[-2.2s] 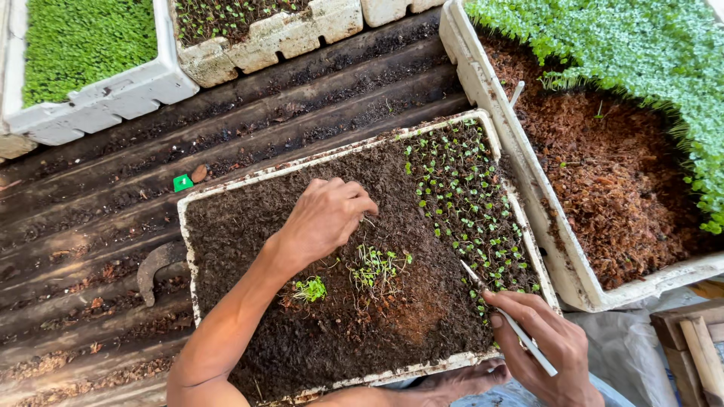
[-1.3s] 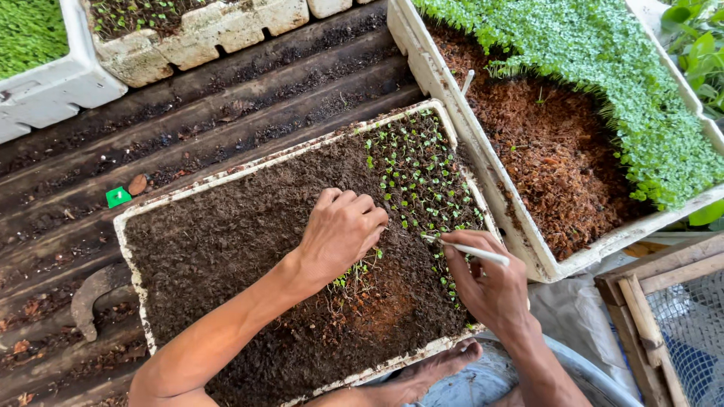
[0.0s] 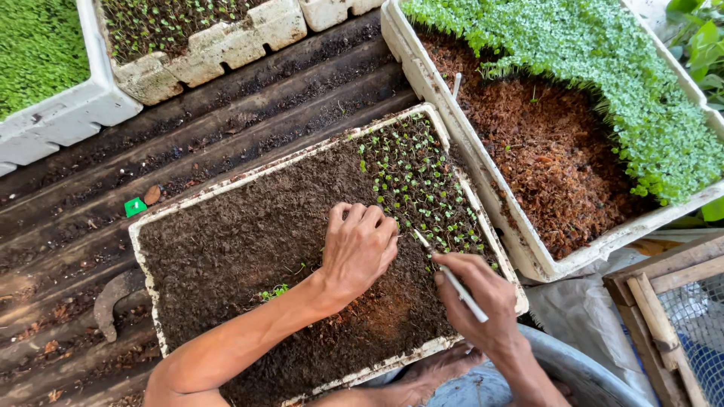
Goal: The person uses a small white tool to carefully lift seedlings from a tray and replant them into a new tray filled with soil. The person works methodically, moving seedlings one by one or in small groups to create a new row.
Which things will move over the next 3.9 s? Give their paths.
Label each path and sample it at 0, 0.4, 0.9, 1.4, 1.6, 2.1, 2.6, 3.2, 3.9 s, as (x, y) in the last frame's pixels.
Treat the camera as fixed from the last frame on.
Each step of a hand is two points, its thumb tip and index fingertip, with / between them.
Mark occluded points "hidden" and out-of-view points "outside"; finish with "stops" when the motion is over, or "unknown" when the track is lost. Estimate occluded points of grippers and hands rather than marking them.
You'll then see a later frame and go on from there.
small white planting tool: (451, 277) (432, 277) (423, 272) (409, 256) (424, 257) (445, 282) (454, 304) (455, 300) (435, 251)
left hand: (395, 235)/(388, 228) (394, 232)/(389, 224) (388, 242)/(384, 232) (385, 251)/(391, 244) (384, 247)/(392, 241) (368, 244)/(375, 233) (368, 252)/(377, 241) (321, 220)/(342, 209) (354, 235)/(356, 230)
right hand: (440, 278)/(438, 259) (423, 279)/(416, 257) (415, 273)/(409, 249) (406, 257)/(411, 257) (412, 255)/(410, 255) (434, 284)/(427, 267) (443, 304)/(432, 289) (444, 305)/(437, 283) (420, 252)/(417, 248)

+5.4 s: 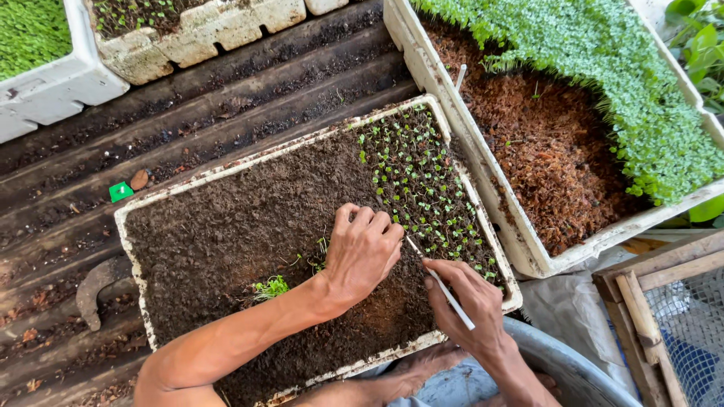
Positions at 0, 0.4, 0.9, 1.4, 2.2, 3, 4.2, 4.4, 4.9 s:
small white planting tool: (440, 283) (436, 278) (433, 273) (433, 270) (440, 282) (452, 293) (460, 297) (470, 282) (447, 260)
tiny green seedling: hidden hidden hidden hidden hidden hidden hidden (353, 227) (375, 240)
left hand: (396, 241)/(393, 231) (397, 234)/(396, 228) (388, 247)/(388, 235) (388, 248)/(389, 245) (391, 249)/(398, 239) (358, 244)/(374, 241) (345, 221)/(349, 209) (345, 224)/(343, 216) (371, 241)/(368, 237)
right hand: (429, 279)/(424, 262) (428, 276)/(419, 260) (423, 273)/(414, 255) (418, 267)/(416, 265) (429, 280)/(418, 263) (444, 294)/(430, 274) (452, 299)/(443, 276) (453, 280)/(449, 268) (430, 258)/(427, 251)

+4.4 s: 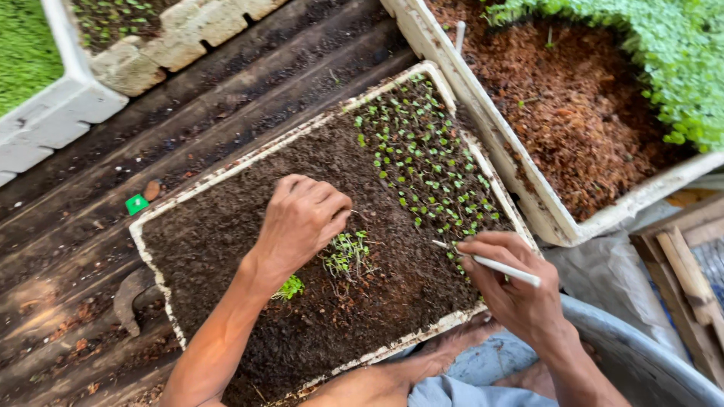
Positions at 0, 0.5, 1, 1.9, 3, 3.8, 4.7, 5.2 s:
small white planting tool: (486, 261) (459, 240) (435, 236) (464, 278) (453, 274) (490, 301) (499, 315) (496, 317)
tiny green seedling: (358, 214) (381, 226) (388, 229) hidden hidden hidden hidden hidden
left hand: (349, 212)/(346, 203) (376, 228)/(373, 223) (379, 231)/(377, 229) (418, 227)/(414, 223) (417, 247)/(426, 229) (324, 232)/(347, 228) (312, 207)/(325, 190) (331, 239)/(326, 235)
right hand: (467, 260)/(462, 248) (440, 240)/(436, 233) (425, 234)/(422, 229) (454, 277)/(448, 260) (440, 268)/(441, 254) (473, 298)/(463, 289) (484, 311)/(472, 302) (480, 313)/(466, 303)

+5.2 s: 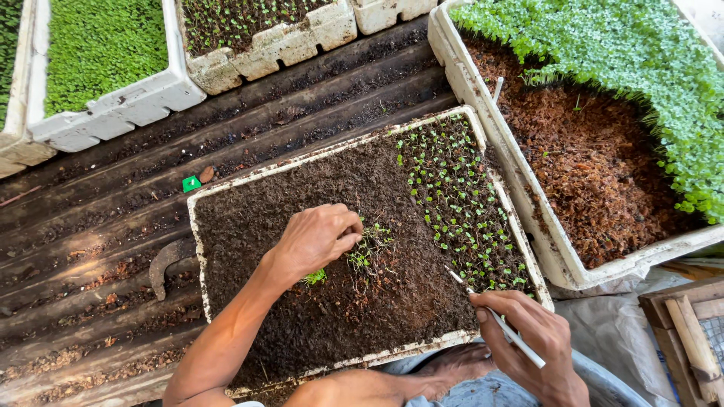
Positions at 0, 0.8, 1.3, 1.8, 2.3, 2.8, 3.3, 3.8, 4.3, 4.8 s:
small white planting tool: (496, 317) (502, 305) (505, 278) (471, 265) (451, 262) (454, 253) (513, 288) (471, 302) (473, 298) (462, 295)
tiny green seedling: hidden hidden (393, 240) hidden hidden hidden (446, 258) (445, 256) (445, 254) hidden
left hand: (358, 237)/(355, 233) (379, 243)/(380, 235) (387, 238)/(387, 230) (408, 247)/(415, 247) (404, 251)/(411, 253) (412, 261)/(413, 257) (441, 261)/(437, 253) (441, 255)/(439, 249) (437, 260)/(440, 244) (440, 280)/(448, 257)
right hand: (482, 312)/(471, 301) (488, 300)/(480, 291) (483, 278)/(486, 267) (457, 265)/(455, 256) (445, 262)/(440, 255) (448, 256)/(444, 250) (491, 283)/(493, 268) (461, 300)/(461, 282) (463, 295)/(461, 276) (452, 292)/(452, 271)

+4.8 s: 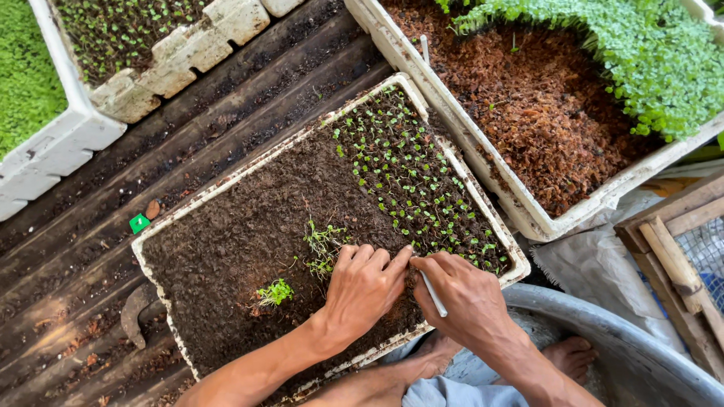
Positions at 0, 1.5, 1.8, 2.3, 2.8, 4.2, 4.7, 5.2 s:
small white planting tool: (429, 284) (464, 291) (462, 288) (460, 286) (480, 271) (478, 278) (439, 301) (440, 297)
tiny green seedling: hidden hidden (314, 189) hidden hidden hidden hidden (404, 256)
left hand: (406, 272)/(408, 246) (335, 226)/(338, 215) (309, 205)/(311, 189) (306, 211)/(318, 200) (314, 207)/(315, 197) (404, 263)/(399, 260) (405, 255)/(399, 258) (399, 270)/(397, 264)
right hand: (418, 282)/(414, 261) (451, 290)/(437, 277) (449, 287)/(437, 274) (447, 284)/(435, 272) (459, 270)/(455, 257) (456, 277)/(454, 266) (432, 302)/(427, 286) (431, 295)/(423, 277)

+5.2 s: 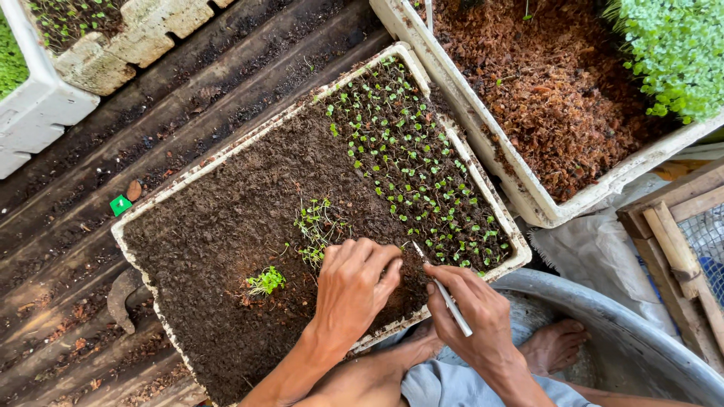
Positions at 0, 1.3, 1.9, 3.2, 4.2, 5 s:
small white planting tool: (442, 289) (525, 305) (524, 288) (444, 342) (436, 263) (475, 273)
left hand: (399, 260)/(397, 253) (391, 271)/(398, 244) (402, 267)/(403, 245) (317, 223)/(323, 205) (398, 291)/(415, 279) (400, 267)/(399, 259)
right hand: (432, 287)/(425, 268) (496, 307)/(472, 284) (510, 291)/(491, 278) (422, 344)/(405, 327) (410, 284)/(413, 274) (457, 276)/(454, 263)

